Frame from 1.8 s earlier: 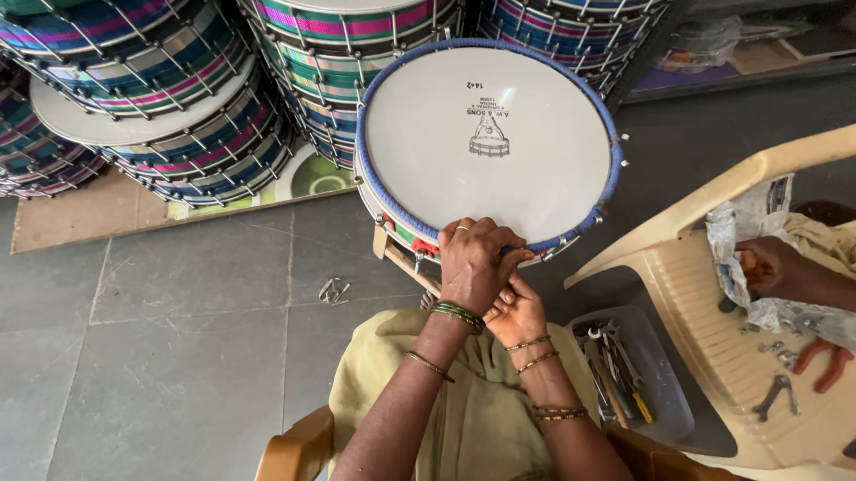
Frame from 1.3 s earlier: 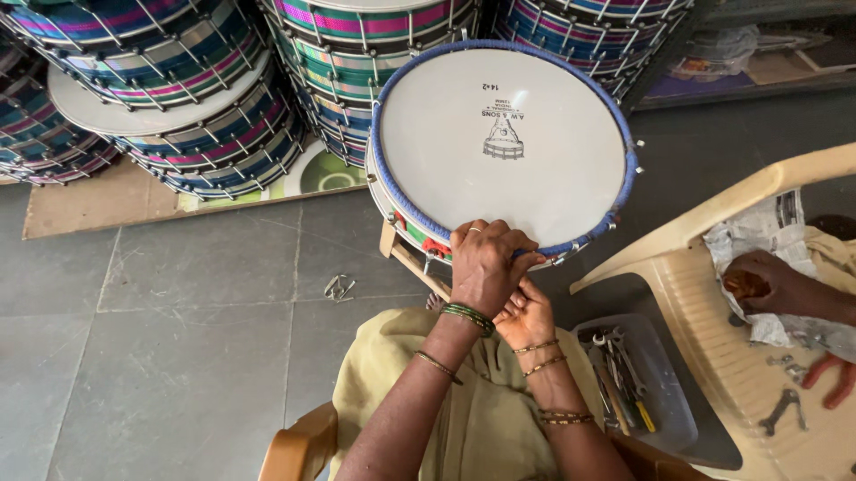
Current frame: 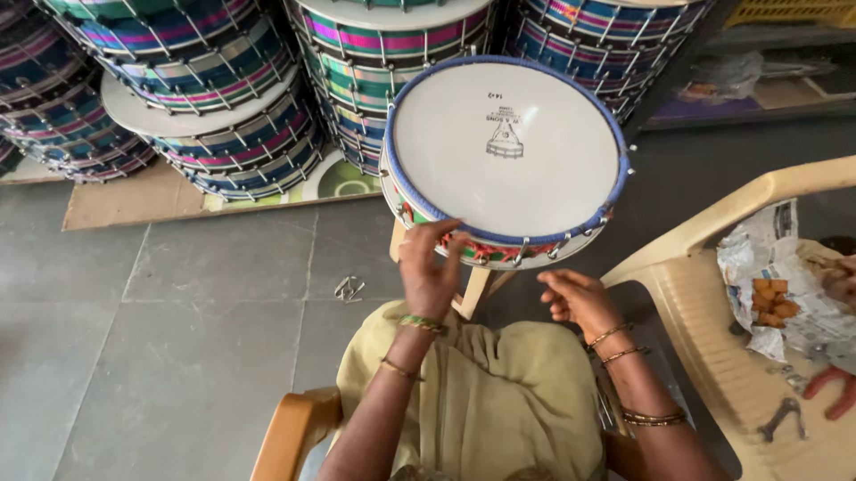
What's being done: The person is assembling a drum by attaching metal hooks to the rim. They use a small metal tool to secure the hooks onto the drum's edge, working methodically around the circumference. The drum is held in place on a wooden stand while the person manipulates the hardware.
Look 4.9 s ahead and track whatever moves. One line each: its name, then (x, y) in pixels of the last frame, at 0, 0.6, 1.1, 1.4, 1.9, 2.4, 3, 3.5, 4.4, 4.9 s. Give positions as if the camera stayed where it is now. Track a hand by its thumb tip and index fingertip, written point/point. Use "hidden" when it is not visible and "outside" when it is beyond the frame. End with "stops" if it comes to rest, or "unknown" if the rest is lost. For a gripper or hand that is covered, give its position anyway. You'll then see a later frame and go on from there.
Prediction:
blue-rimmed drum with white head: (506, 151) (506, 153) (506, 158) (501, 162) (511, 160) (503, 160) (504, 161) (491, 171) (475, 166) (461, 162)
left hand: (463, 239)/(455, 229) (488, 288)/(463, 253) (446, 273)/(420, 243) (405, 272)/(400, 261) (432, 291)/(443, 280) (470, 292)/(463, 274) (546, 274)/(550, 267) (481, 290)/(485, 286) (373, 216)/(384, 214) (350, 189)/(361, 192)
right hand: (553, 278)/(543, 282) (553, 279)/(555, 255) (473, 316)/(502, 270) (420, 314)/(443, 255) (467, 302)/(451, 269) (798, 344)/(777, 314) (574, 378)/(564, 359) (555, 387)/(545, 370) (759, 223)/(751, 204) (555, 270)/(546, 265)

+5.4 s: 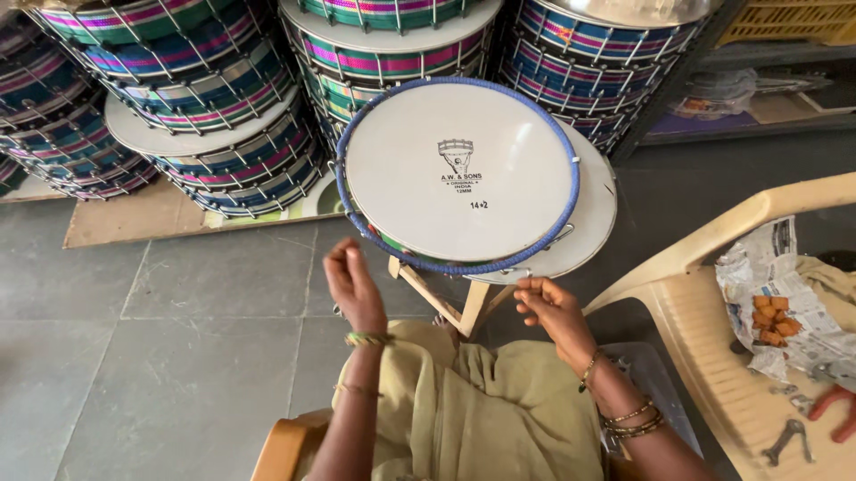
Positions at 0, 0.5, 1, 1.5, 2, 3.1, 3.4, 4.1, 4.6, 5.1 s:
metal tension hook: (508, 273) (509, 270) (495, 269) (511, 260) (508, 255) hidden hidden hidden hidden hidden
left hand: (355, 248)/(356, 240) (465, 278)/(468, 253) (467, 269)/(468, 251) (477, 277)/(467, 252) (505, 263)/(504, 246) (510, 257)/(503, 251) (516, 253)/(507, 249) (514, 256)/(498, 255) stops
right hand: (526, 294)/(519, 286) (513, 277)/(511, 269) (494, 276)/(495, 262) (506, 267)/(512, 271) (506, 269)/(506, 262) (770, 411)/(769, 413) (769, 387)/(770, 386) (689, 353)/(701, 362) (514, 292)/(509, 293) (500, 277)/(491, 270)

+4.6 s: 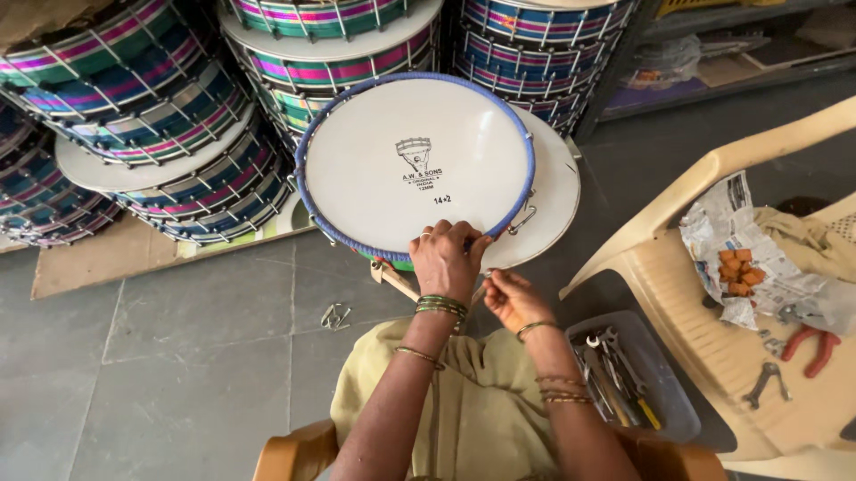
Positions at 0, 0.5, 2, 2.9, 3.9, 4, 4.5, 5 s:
blue-rimmed drum with white head: (415, 167) (418, 162) (425, 153) stops
right hand: (498, 272)/(493, 274) (482, 260)/(473, 255) (485, 259)/(470, 251) (487, 250)/(469, 245) (487, 250)/(475, 258) (487, 246)/(473, 255) (484, 253)/(476, 260) (485, 256)/(476, 262)

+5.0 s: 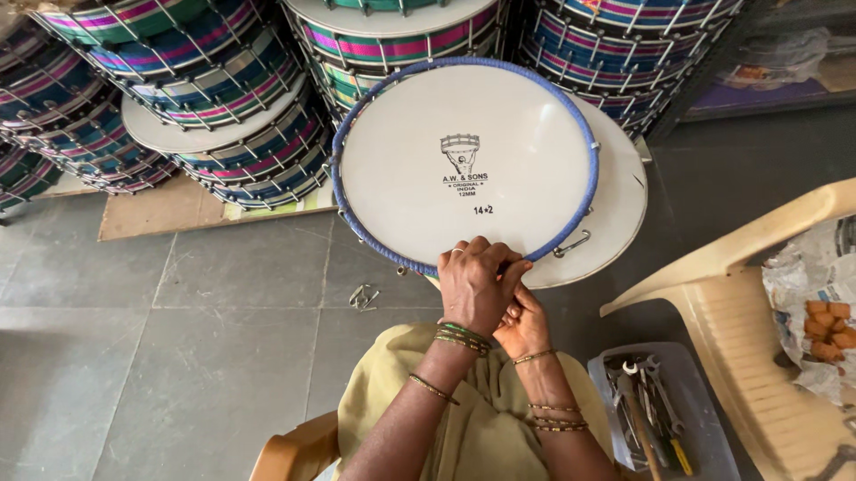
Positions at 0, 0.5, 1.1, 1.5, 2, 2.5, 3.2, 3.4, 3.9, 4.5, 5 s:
left hand: (531, 266)/(516, 265) (528, 266)/(515, 265) (526, 267)/(512, 266) (526, 268)/(513, 265) (576, 274)/(558, 249) (580, 235)/(573, 221) (575, 239)/(579, 226) (580, 243)/(580, 227) (577, 229)/(568, 218) (572, 238)/(563, 234) (575, 237)/(556, 225)
right hand: (519, 279)/(508, 285) (521, 276)/(512, 283) (522, 278)/(515, 285) (528, 288)/(518, 299) (525, 304)/(515, 302) stops

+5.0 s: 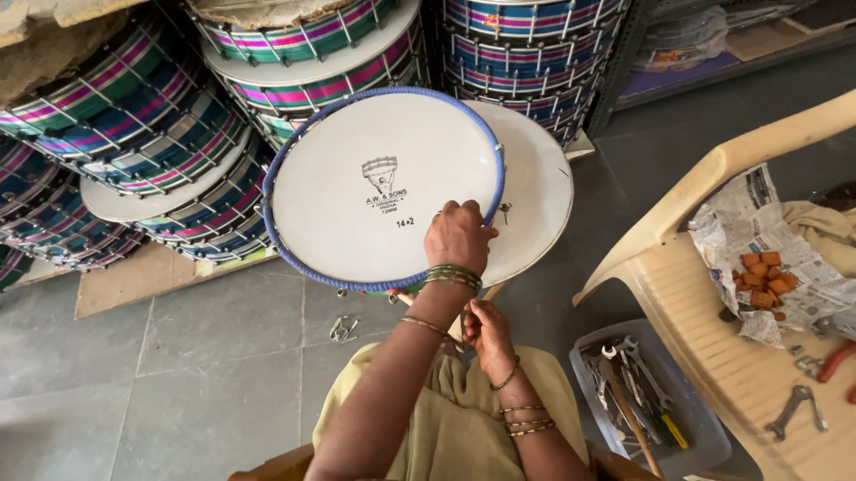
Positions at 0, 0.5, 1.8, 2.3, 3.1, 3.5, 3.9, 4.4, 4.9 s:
left hand: (494, 231)/(476, 224) (489, 229)/(468, 226) (494, 216)/(479, 219) (464, 248)/(445, 246) (464, 255)/(446, 248) stops
right hand: (476, 301)/(471, 309) (494, 285)/(489, 292) (774, 310)/(771, 303) unknown

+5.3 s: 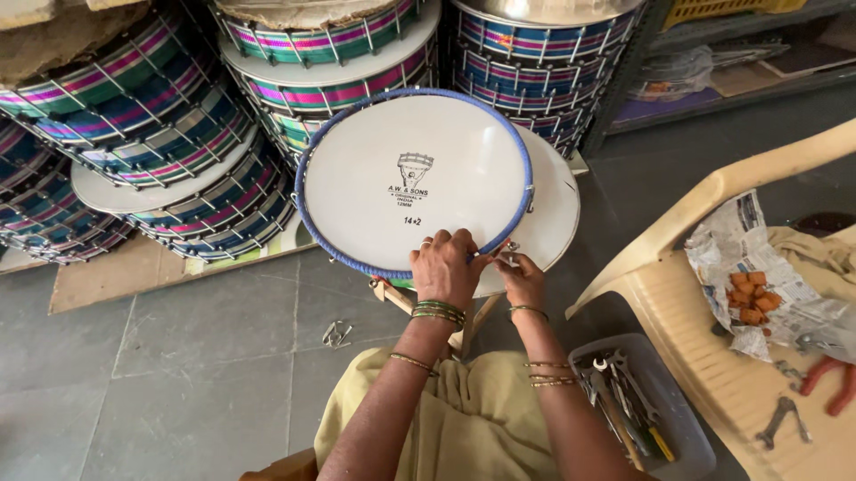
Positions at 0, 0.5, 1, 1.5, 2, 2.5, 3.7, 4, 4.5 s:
metal tension hook: (510, 251) (513, 243) (517, 235) hidden hidden hidden hidden hidden hidden
left hand: (489, 259)/(471, 250) (492, 256)/(472, 249) (502, 252)/(485, 230) (514, 229)/(512, 228) (516, 222)/(526, 208) (511, 227)/(513, 212) (512, 231)/(511, 192) (514, 234)/(504, 223) (507, 230)/(508, 226)
right hand: (497, 261)/(503, 261) (508, 251)/(505, 250) (509, 249)/(506, 248) (513, 248)/(509, 245) (512, 238)/(513, 232) (512, 237)/(512, 228) (520, 234)/(518, 226) stops

